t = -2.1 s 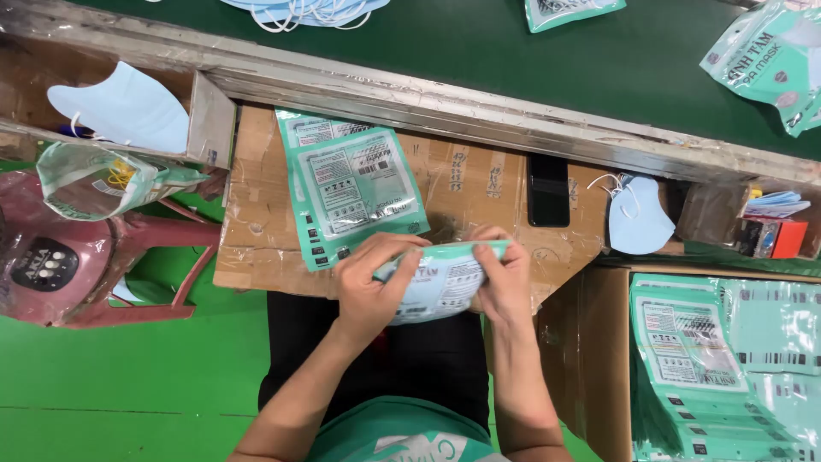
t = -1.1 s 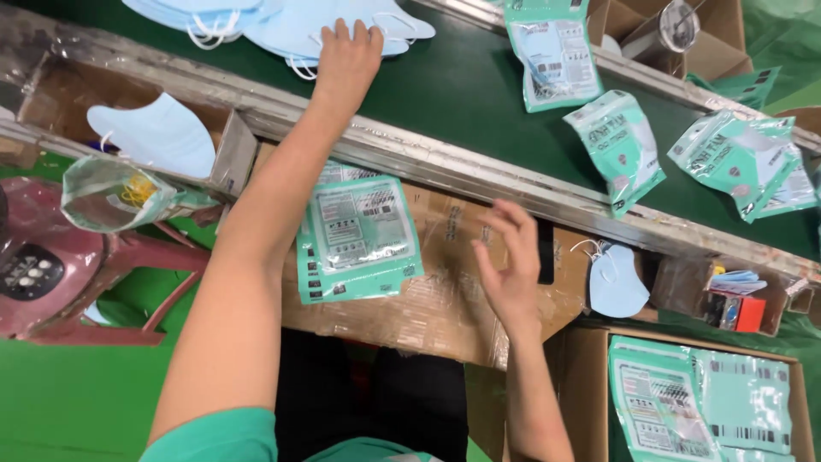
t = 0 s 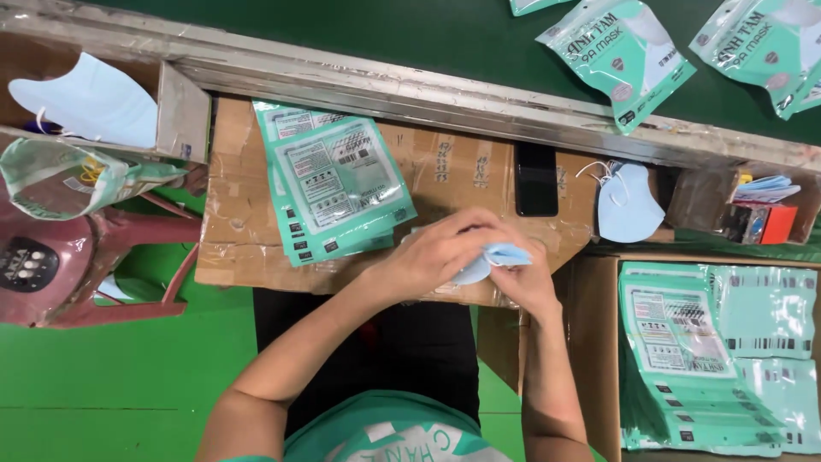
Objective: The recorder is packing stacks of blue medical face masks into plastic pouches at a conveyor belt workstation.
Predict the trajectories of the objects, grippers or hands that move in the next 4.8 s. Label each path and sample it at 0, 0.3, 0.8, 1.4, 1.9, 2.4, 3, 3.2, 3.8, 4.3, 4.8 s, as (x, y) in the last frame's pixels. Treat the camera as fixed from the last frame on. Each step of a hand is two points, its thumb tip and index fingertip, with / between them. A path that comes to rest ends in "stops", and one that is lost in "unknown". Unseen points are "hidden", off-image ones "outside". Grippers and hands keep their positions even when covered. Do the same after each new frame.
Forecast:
green plastic mask pouch: (343, 177) (343, 177) (343, 177) (343, 177) (330, 176) (345, 185) (386, 178) (356, 165) (428, 219) (435, 255) (420, 274)
stack of blue face masks: (488, 259) (485, 240) (483, 241) (484, 226) (490, 205) (392, 252) (409, 231) (402, 212) (429, 220) (459, 264) hidden
left hand: (477, 261)/(500, 232) (469, 287)/(457, 195) (461, 262)/(458, 203) (471, 244)/(454, 189) (345, 228)/(352, 210) (360, 221)/(363, 212) (401, 236)/(391, 215) (382, 221)/(376, 207) (421, 269)/(431, 247) (400, 257)/(400, 242) (360, 251)/(367, 239)
right hand: (482, 260)/(491, 232) (469, 266)/(524, 197) (466, 264)/(495, 203) (500, 234)/(505, 207) (515, 206)/(527, 188) (410, 235)/(420, 229) (428, 211)/(445, 193) (434, 229)/(426, 212) (463, 247)/(474, 232) (494, 240)/(497, 233) (484, 251)/(489, 249)

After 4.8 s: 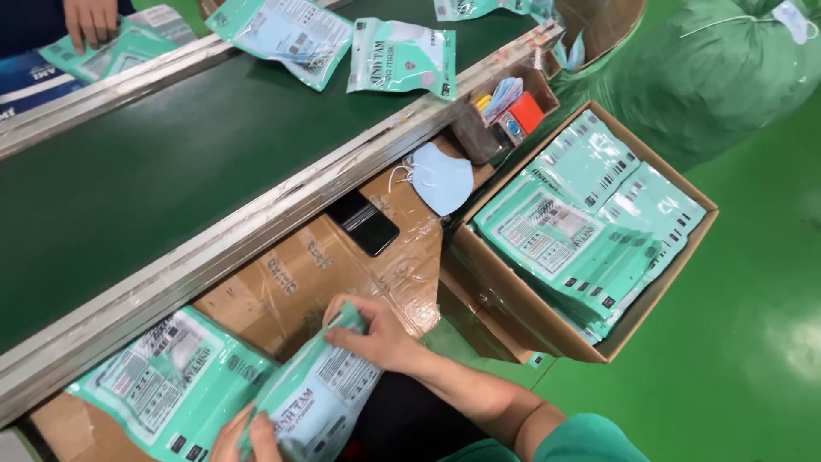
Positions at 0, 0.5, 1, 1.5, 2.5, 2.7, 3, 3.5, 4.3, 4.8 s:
green plastic mask pouch: (314, 391) (320, 381) (339, 161) (405, 47) (305, 142) stops
large round cardboard bin: (597, 28) (597, 28) (597, 28) (597, 28) (620, 66) (599, 41) (593, 42) (590, 10) (527, 9) (433, 7)
left hand: (260, 415)/(259, 399) (287, 392)/(278, 387) (272, 216)/(239, 192) (383, 161)/(347, 111) (397, 151)/(373, 102) (397, 152)/(376, 105) (398, 151)/(376, 108) (394, 147)/(370, 104) (206, 175)/(167, 126) outside
right hand: (328, 338)/(331, 333) (316, 363)/(316, 357) (345, 139)/(343, 136) (595, 66)/(623, 75) (631, 85)/(630, 89) (603, 75)/(600, 72) (600, 64)/(596, 68) (595, 48)/(594, 53) (392, 229)/(359, 214) (296, 336)/(246, 318)

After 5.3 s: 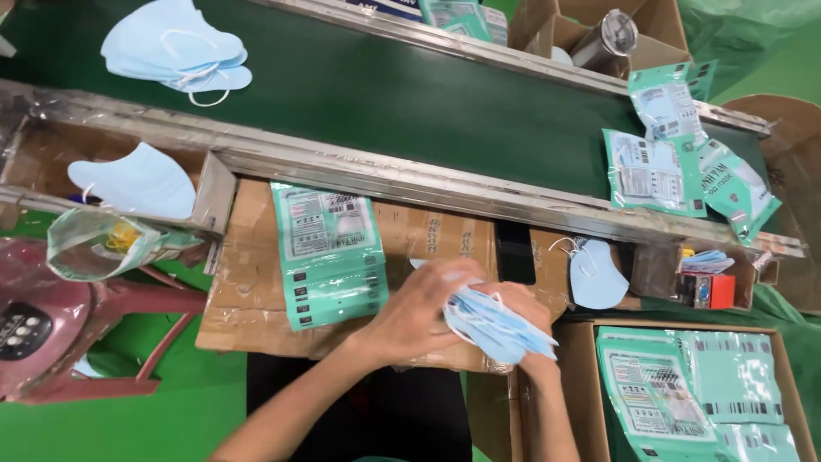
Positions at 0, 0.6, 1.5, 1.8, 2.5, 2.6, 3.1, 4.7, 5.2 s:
green plastic mask pouch: (326, 228) (326, 228) (326, 228) (326, 228) (334, 231) (353, 235) (378, 249) (391, 344) (409, 331)
stack of blue face masks: (494, 321) (462, 295) (467, 297) (482, 290) (388, 287) (392, 298) (413, 299) hidden hidden
left hand: (463, 331)/(478, 276) (454, 314)/(446, 260) (447, 311)/(435, 270) (372, 287)/(375, 268) (347, 268)/(346, 258) (356, 266)/(355, 256) (383, 295)/(371, 276) (345, 328)/(352, 308) (384, 314)/(386, 305)
right hand: (471, 318)/(476, 291) (461, 321)/(505, 257) (472, 315)/(479, 289) (492, 289)/(485, 278) (391, 276)/(394, 270) (395, 282)/(403, 276) (426, 282)/(439, 266) (462, 307)/(466, 312) (426, 314)/(431, 314)

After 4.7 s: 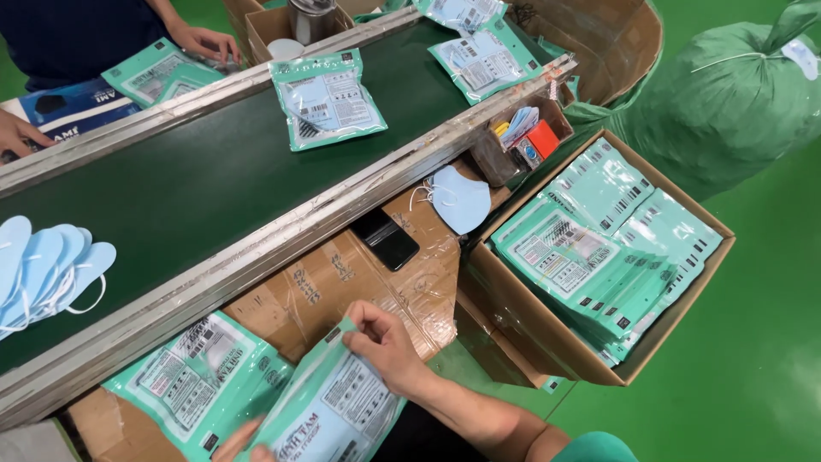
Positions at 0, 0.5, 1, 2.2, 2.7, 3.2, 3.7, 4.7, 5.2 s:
green plastic mask pouch: (331, 404) (300, 408) (278, 418) (249, 374) (305, 129) (303, 144) stops
green plastic mask pouch: (190, 375) (190, 375) (190, 375) (190, 375) (190, 375) (190, 375) (190, 375) (153, 415) (213, 334)
stack of blue face masks: (51, 267) (51, 267) (51, 267) (51, 267) (94, 215) (328, 296) (343, 340) (264, 392) (294, 374)
left hand: (271, 438)/(266, 412) (268, 422)/(261, 414) (254, 429)/(245, 420) (259, 366)/(241, 357) (144, 237)/(93, 211) (298, 311)/(290, 283) (351, 369)/(281, 329) (202, 420)/(192, 413) (251, 424)/(236, 425)
right hand: (342, 344)/(349, 344) (320, 372)/(325, 368) (320, 351)/(326, 347) (290, 329)/(277, 324) (376, 144)/(386, 120) (329, 298)/(317, 260) (335, 364)/(337, 292) (256, 370)/(248, 346) (282, 361)/(282, 345)

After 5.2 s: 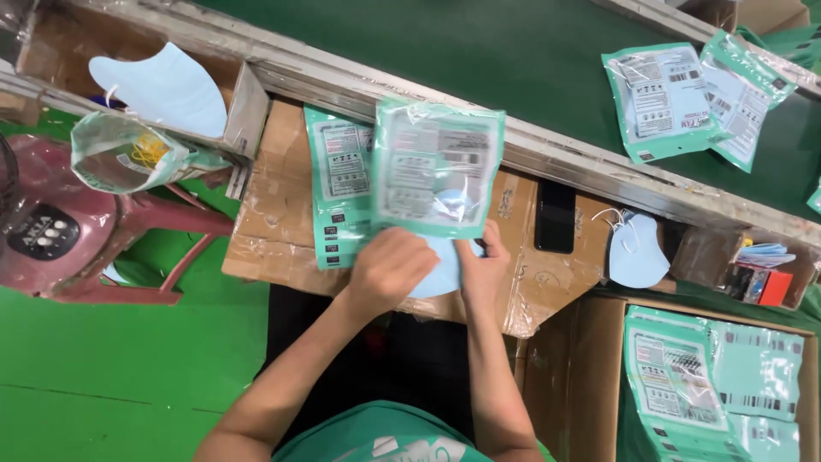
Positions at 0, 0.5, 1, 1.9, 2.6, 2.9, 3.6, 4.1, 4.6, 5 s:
green plastic mask pouch: (436, 169) (409, 175) (443, 232) (456, 282) (591, 120) (642, 105) stops
green plastic mask pouch: (341, 160) (341, 160) (341, 160) (341, 160) (341, 160) (341, 160) (341, 160) (341, 160) (361, 170) (346, 184)
stack of blue face masks: (443, 250) (441, 229) (452, 232) hidden hidden hidden hidden hidden hidden hidden
stack of blue face masks: outside outside outside outside outside outside (501, 249) (491, 257) (485, 233) (409, 223)
left hand: (425, 255)/(424, 246) (414, 236)/(412, 223) (454, 298)/(465, 280) (426, 254)/(426, 247) (409, 168)/(388, 111) outside (481, 287)/(471, 208) (475, 284)/(468, 219) (372, 210)/(378, 202) (382, 206)/(383, 198)
right hand: (453, 235)/(461, 224) (461, 251)/(464, 230) (464, 258)/(471, 246) (500, 248)/(501, 252) (585, 161)/(617, 161) (464, 211)/(476, 184) (486, 265)/(528, 223) (473, 278)/(511, 239) (504, 232)/(504, 213) (425, 210)/(432, 191)

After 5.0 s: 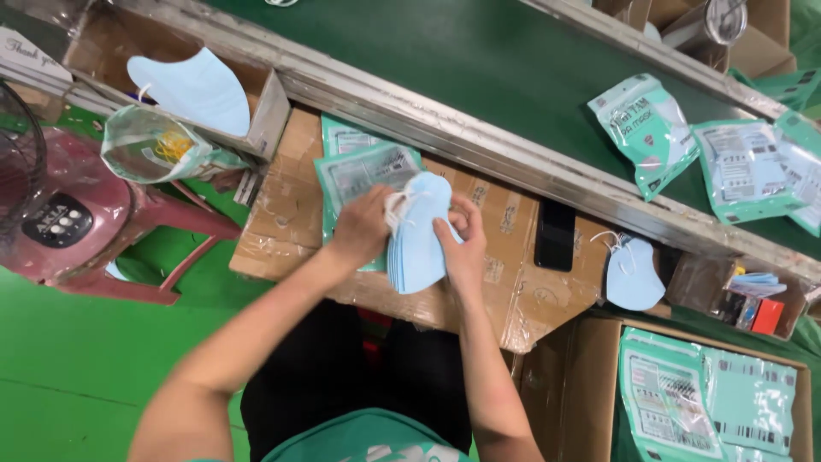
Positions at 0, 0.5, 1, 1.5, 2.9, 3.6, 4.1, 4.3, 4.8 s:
green plastic mask pouch: (366, 186) (424, 201) (445, 191) (442, 227) (481, 292) (489, 317) (496, 328) (449, 266) (577, 163)
stack of blue face masks: (418, 234) (442, 257) (451, 244) (448, 237) hidden hidden hidden hidden hidden
left hand: (393, 215)/(395, 207) (437, 263)/(438, 254) (426, 250)/(416, 229) (459, 314)/(465, 313) (450, 285)/(448, 275) (450, 303)/(447, 293) (438, 285)/(437, 282) (360, 233)/(364, 231) (407, 305)/(405, 271)
right hand: (434, 223)/(442, 205) (456, 247)/(465, 239) (463, 259)/(464, 248) (470, 266)/(473, 255) (495, 281)/(492, 282) (463, 303)/(465, 293) (463, 300)/(466, 293) (510, 287)/(510, 281) (539, 205)/(532, 195)

